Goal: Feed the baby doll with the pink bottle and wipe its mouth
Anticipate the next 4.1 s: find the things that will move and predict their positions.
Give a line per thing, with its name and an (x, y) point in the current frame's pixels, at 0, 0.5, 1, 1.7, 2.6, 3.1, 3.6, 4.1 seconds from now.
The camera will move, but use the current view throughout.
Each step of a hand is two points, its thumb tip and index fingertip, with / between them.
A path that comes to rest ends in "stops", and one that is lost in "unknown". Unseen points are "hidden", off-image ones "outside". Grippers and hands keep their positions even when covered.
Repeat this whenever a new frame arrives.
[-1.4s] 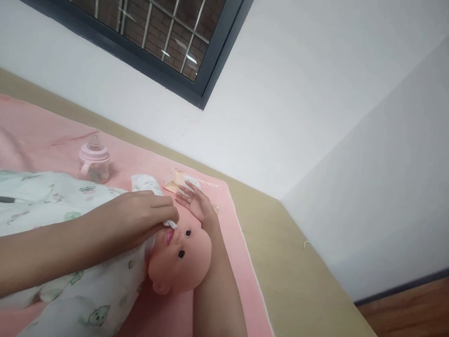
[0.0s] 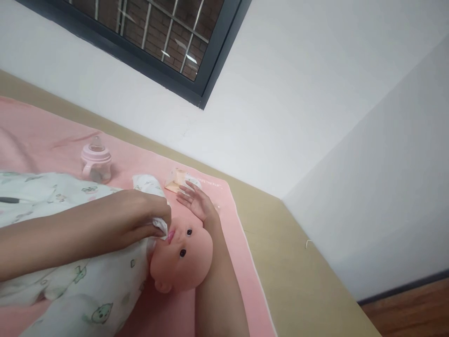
white wipe: (160, 226) (162, 226) (169, 223) (169, 235) (164, 232) (161, 230) (164, 220) (169, 221)
left hand: (157, 226)/(160, 239) (155, 222)/(160, 236) (161, 217)/(164, 229) (160, 226)/(168, 240) unknown

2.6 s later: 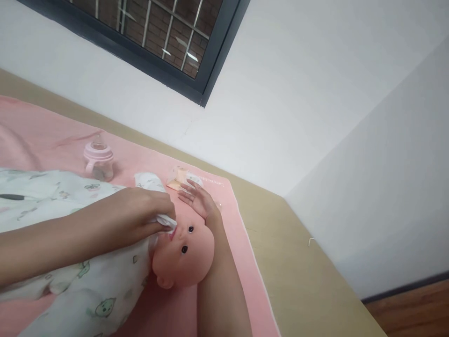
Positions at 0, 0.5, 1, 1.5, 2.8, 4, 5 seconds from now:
white wipe: (166, 228) (163, 227) (166, 217) (170, 218) (171, 214) (94, 155) (180, 167)
right hand: (194, 185)/(188, 182) (194, 185)/(188, 182) (194, 185)/(188, 182) (194, 185)/(188, 182) (194, 186)/(188, 181) (150, 177)/(134, 178) (195, 187)/(193, 175)

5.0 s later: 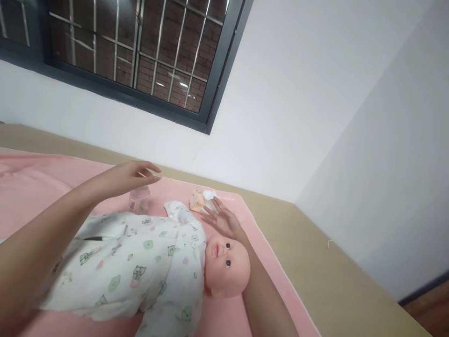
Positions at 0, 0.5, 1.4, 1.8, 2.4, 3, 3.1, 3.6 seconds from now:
white wipe: (209, 195) (208, 202) (208, 214) (208, 214) (208, 214) (208, 214) (208, 214) hidden
pink baby bottle: (140, 198) (140, 198) (140, 196) (142, 197) (146, 184) (188, 204) (187, 204) (191, 203)
clear bottle cap: hidden hidden hidden (238, 221) (239, 215) (226, 185) (216, 191) (210, 192)
left hand: (162, 178)/(158, 174) (147, 184)/(141, 167) (126, 201)/(144, 185) (133, 203)/(144, 196) (147, 189)/(153, 176) (187, 219)/(200, 180) (188, 221)/(204, 180) (193, 221)/(197, 175)
right hand: (219, 208)/(215, 197) (220, 210)/(212, 202) (229, 214)/(222, 206) (238, 215)/(239, 207) (237, 220)/(240, 207) (220, 202)/(227, 165) (208, 208)/(213, 170) (181, 218)/(214, 169)

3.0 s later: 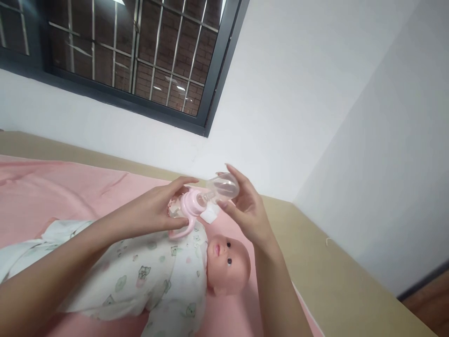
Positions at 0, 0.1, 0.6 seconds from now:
clear bottle cap: (226, 186) (217, 192) (211, 194)
right hand: (220, 202)/(226, 168) (210, 209)/(213, 173) (184, 219)/(214, 172)

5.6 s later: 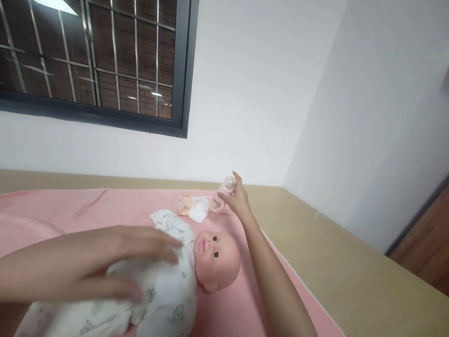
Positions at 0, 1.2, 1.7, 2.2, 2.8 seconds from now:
pink baby bottle: (222, 195) (137, 196) (130, 203) (124, 209) (124, 209)
clear bottle cap: (229, 184) (224, 185) (224, 214) (224, 214) hidden
left hand: (156, 280)/(182, 246) (142, 204)/(142, 188) unknown
right hand: (220, 195)/(233, 174) (216, 192)/(225, 178) (221, 219)/(225, 207) (220, 212)/(228, 202) (226, 207)/(231, 203)

